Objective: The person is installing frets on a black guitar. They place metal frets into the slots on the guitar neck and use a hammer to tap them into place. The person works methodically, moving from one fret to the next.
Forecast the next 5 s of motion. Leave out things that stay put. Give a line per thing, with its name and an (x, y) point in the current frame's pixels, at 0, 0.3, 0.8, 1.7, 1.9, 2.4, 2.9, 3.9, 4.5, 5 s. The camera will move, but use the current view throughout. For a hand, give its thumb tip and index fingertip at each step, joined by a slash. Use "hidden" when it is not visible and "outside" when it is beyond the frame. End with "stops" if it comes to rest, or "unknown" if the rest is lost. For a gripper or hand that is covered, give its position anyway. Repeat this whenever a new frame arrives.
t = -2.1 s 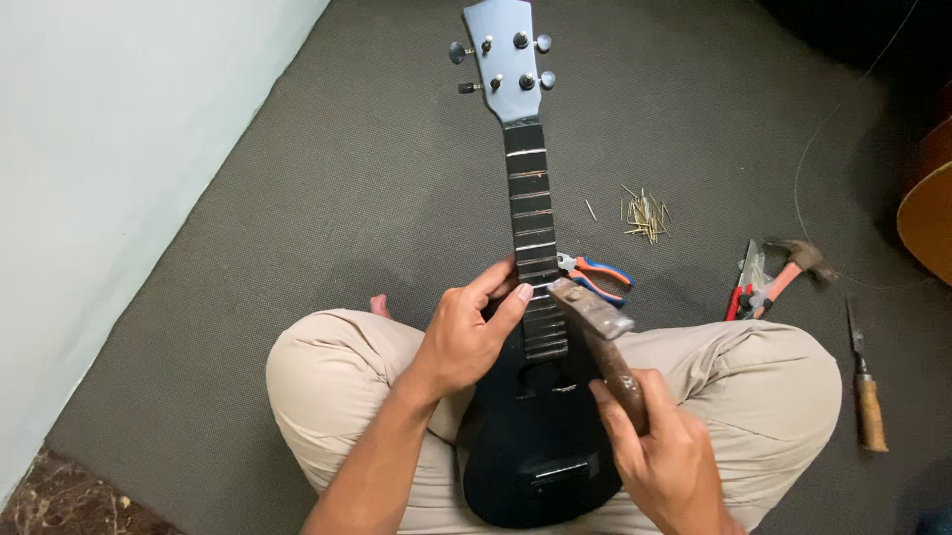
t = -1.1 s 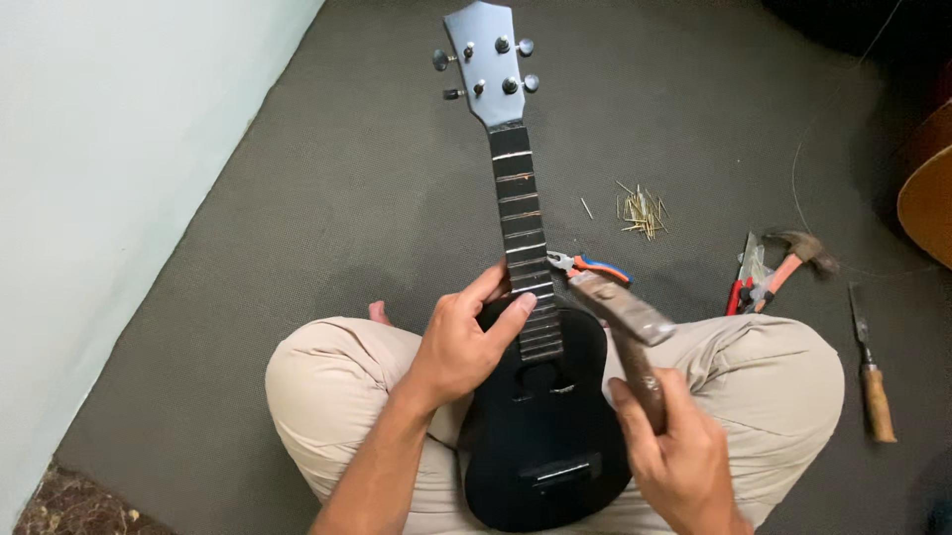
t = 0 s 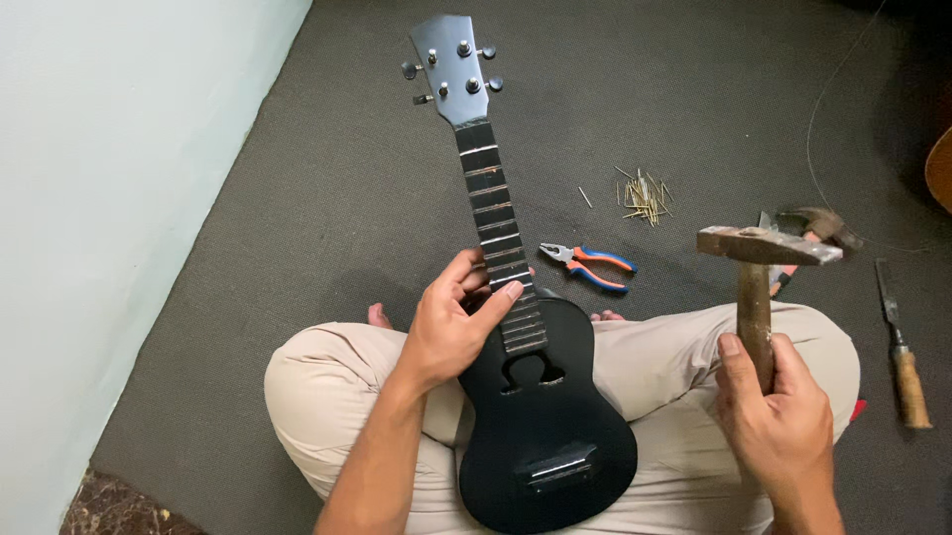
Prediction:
small black guitar: (518, 305) (510, 312) (527, 331) (526, 322) (522, 319) (529, 328) (517, 327) (492, 324) (502, 329) (500, 329)
wooden-handled hammer: (756, 309) (752, 307) (702, 350) (784, 192) (751, 163) (714, 190) (697, 186) stops
silver metal fret: (585, 196) (585, 196) (585, 196) (585, 196) (585, 196) (585, 196) (582, 191) (498, 251) (502, 262) (497, 265)
left hand: (516, 285)/(504, 273) (501, 295)/(506, 258) (520, 311)/(530, 267) (523, 305)/(538, 275) (517, 299)/(530, 275) (532, 305)/(544, 284) (510, 284)/(520, 290) (476, 272)/(458, 214) (488, 278)/(491, 265) (476, 276)/(485, 258)
right hand: (729, 343)/(740, 385) (723, 341)/(725, 374) (684, 391)/(671, 412) (780, 238)/(790, 227) (744, 192)/(765, 200) (704, 225)/(733, 211) (589, 206)/(600, 206) (521, 275)/(513, 255) (528, 281)/(525, 262) (532, 279)/(532, 282)

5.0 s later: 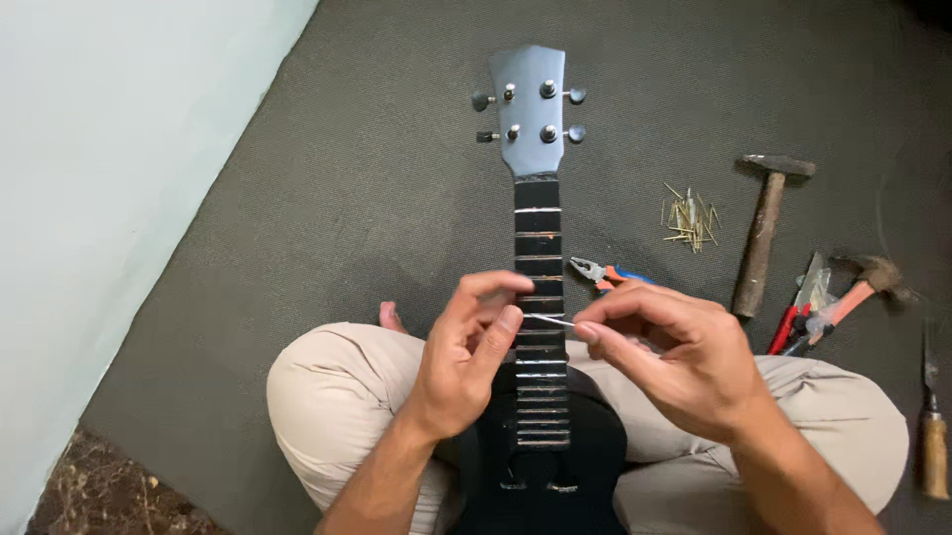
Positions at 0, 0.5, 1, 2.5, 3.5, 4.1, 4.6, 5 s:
small black guitar: (541, 385) (550, 383) (551, 383) (554, 382) (559, 385) stops
silver metal fret: (552, 320) (541, 350) (547, 348) (557, 344) (569, 348) (570, 350) (567, 347) (576, 351)
left hand: (521, 320)/(532, 298) (513, 340)/(518, 300) (532, 347)/(519, 302) (536, 352)/(520, 306) (540, 351)/(527, 309) (543, 353)/(530, 301) (560, 350)/(571, 289) (558, 348)/(574, 294)
right hand: (586, 333)/(583, 334) (579, 365)/(584, 360) (577, 365)/(586, 362) (575, 355)/(592, 360) (581, 355)/(599, 365) (577, 355)/(583, 343) (578, 348)/(577, 338) (588, 341)/(571, 332)

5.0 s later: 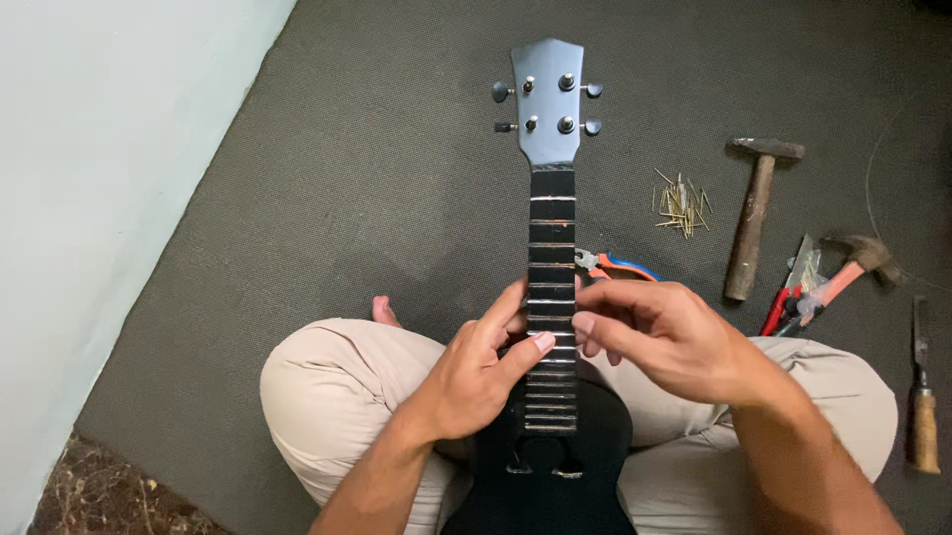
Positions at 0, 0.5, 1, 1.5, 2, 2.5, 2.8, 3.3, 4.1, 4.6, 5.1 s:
left hand: (547, 337)/(562, 282) (551, 333)/(572, 283) (548, 331)/(569, 282) (550, 328)/(571, 283) (549, 330)/(571, 279) (550, 334)/(568, 278) (549, 339)/(568, 281) (528, 339)/(520, 255) (538, 344)/(540, 338) (538, 348)/(519, 314) (533, 341)/(521, 290)
right hand: (578, 328)/(561, 321) (583, 328)/(564, 334) (572, 337)/(569, 328) (575, 337)/(576, 331) (582, 341)/(586, 343) (580, 342)/(588, 345) (576, 347)/(588, 348) (582, 344)/(592, 353) (580, 339)/(586, 350) (578, 342)/(595, 350) (580, 343)/(597, 351)

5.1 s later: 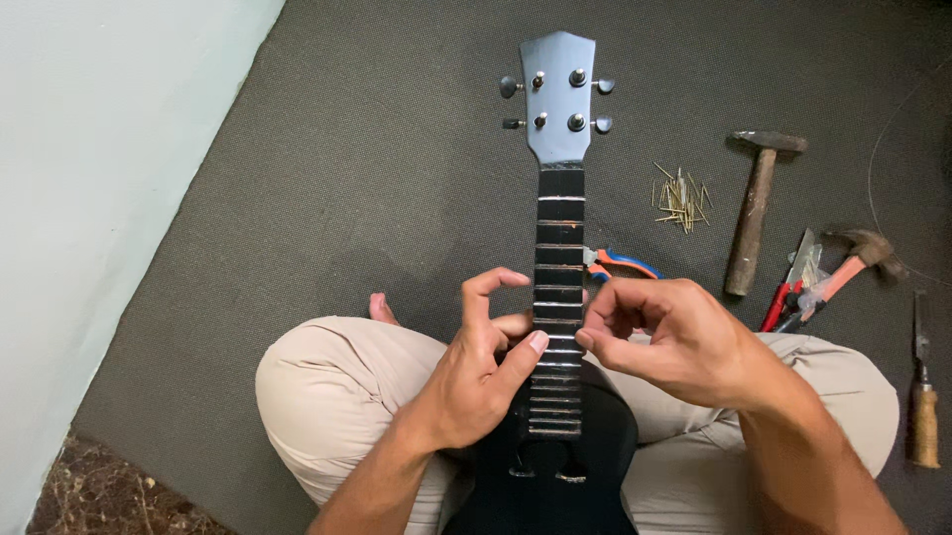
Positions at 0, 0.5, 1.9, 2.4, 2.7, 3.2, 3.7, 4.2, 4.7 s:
left hand: (537, 339)/(525, 288) (539, 337)/(530, 280) (550, 342)/(542, 252) (554, 342)/(542, 255) (552, 344)/(540, 253) stops
right hand: (584, 340)/(602, 349) (587, 338)/(596, 350) (589, 346)/(603, 353) (585, 349)/(602, 354) (609, 322)/(615, 336) (593, 344)/(596, 348) (583, 344)/(595, 351) (583, 340)/(590, 345) (580, 335)/(593, 344)

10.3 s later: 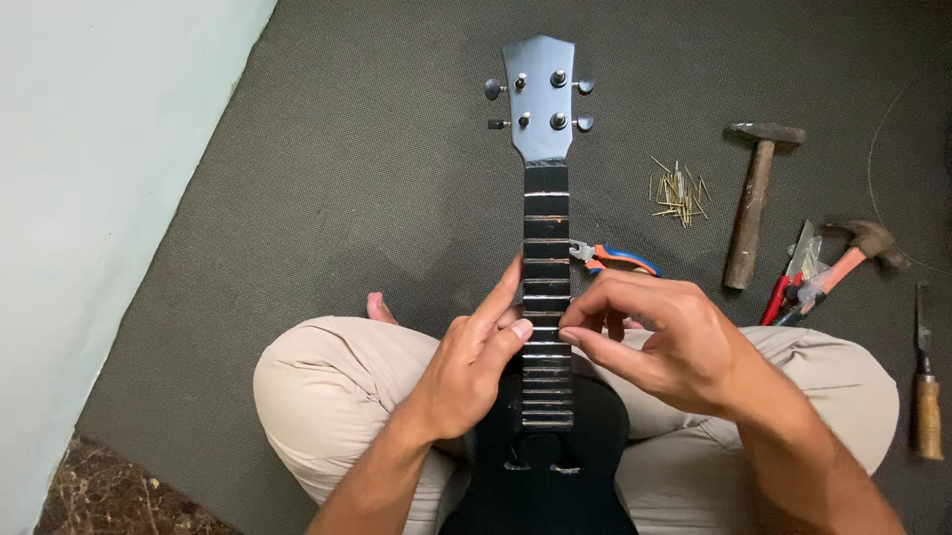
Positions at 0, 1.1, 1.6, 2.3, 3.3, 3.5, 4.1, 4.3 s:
right hand: (570, 338)/(572, 337) (573, 341)/(580, 332) (580, 337)/(591, 322) (576, 338)/(588, 317) (587, 332)/(584, 333) stops

